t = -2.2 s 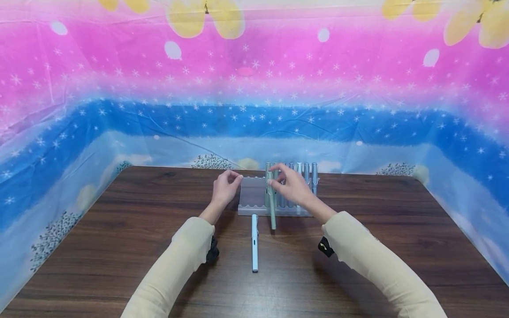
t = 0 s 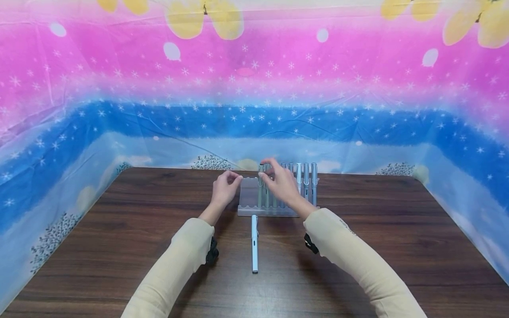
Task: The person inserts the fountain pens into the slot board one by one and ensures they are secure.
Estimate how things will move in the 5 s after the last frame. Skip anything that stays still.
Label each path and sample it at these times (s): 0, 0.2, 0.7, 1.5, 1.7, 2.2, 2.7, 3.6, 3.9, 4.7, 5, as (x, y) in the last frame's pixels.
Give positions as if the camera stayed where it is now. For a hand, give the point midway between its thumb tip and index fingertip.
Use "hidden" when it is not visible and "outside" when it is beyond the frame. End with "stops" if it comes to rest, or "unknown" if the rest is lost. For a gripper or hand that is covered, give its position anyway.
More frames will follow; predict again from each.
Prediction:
right hand: (255, 167) (254, 168) (254, 170) (254, 169) (254, 169) (256, 166) (259, 174) (264, 198) (264, 204) (257, 216) (254, 217)

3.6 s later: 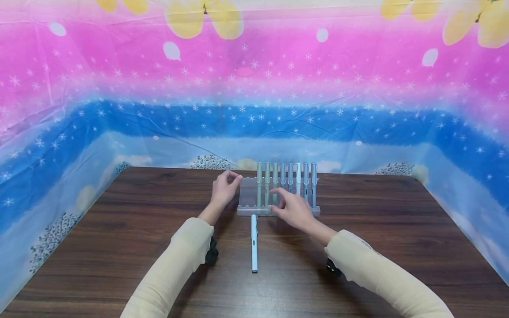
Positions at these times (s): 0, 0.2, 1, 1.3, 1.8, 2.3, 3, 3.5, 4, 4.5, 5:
light blue fountain pen: (254, 243) (254, 243) (254, 243) (254, 243) (255, 243) (258, 244) (267, 247) (267, 248) (270, 248) (275, 243) (275, 234)
right hand: (264, 197) (264, 203) (257, 216) (254, 217) (251, 218) (251, 219) (254, 221) (250, 224) (250, 224) (254, 216) (259, 206)

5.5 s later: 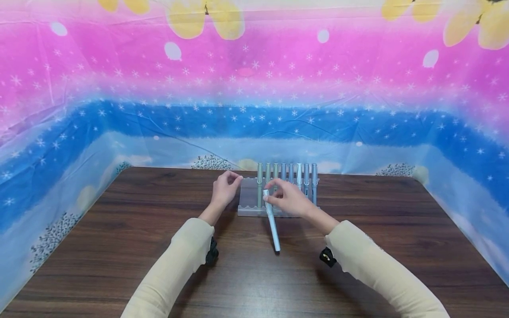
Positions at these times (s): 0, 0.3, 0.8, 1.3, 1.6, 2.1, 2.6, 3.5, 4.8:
light blue fountain pen: (272, 221) (269, 214) (265, 203) (261, 193) (258, 189) (257, 182) (256, 186) (253, 186) (252, 185)
right hand: (260, 192) (259, 186) (258, 176) (256, 168) (254, 165) (255, 160) (254, 166) (249, 170) (248, 168)

